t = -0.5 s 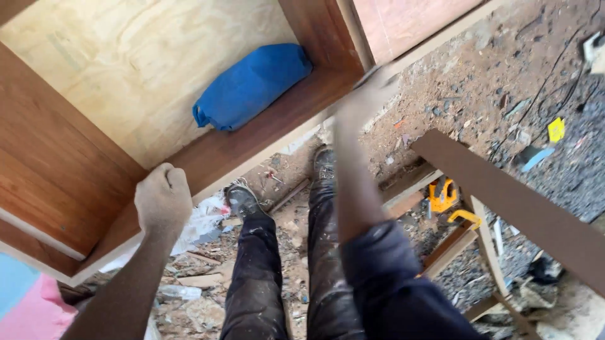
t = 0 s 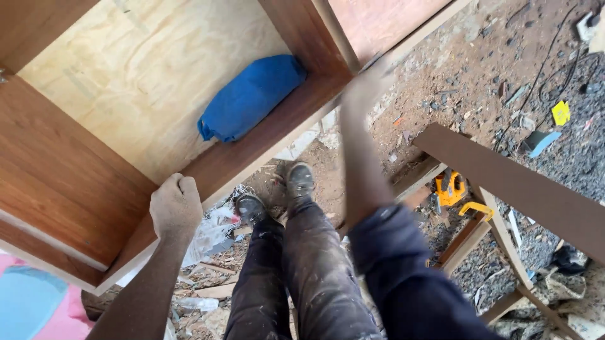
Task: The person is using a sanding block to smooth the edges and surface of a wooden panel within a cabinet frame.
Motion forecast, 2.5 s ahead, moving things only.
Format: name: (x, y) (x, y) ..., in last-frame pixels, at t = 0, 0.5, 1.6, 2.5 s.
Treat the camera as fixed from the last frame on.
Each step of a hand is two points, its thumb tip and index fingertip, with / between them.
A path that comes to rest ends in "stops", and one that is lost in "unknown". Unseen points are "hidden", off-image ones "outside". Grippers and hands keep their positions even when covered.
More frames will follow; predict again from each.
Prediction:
dark sanding block: (372, 66) (357, 86) (188, 214) (154, 228)
left hand: (188, 183)/(195, 192) (189, 184)/(197, 196) (124, 233)/(132, 240) (130, 231)/(136, 247)
right hand: (360, 76)/(382, 76) (372, 74)/(382, 73) (290, 146)/(319, 140) (128, 239)/(152, 210)

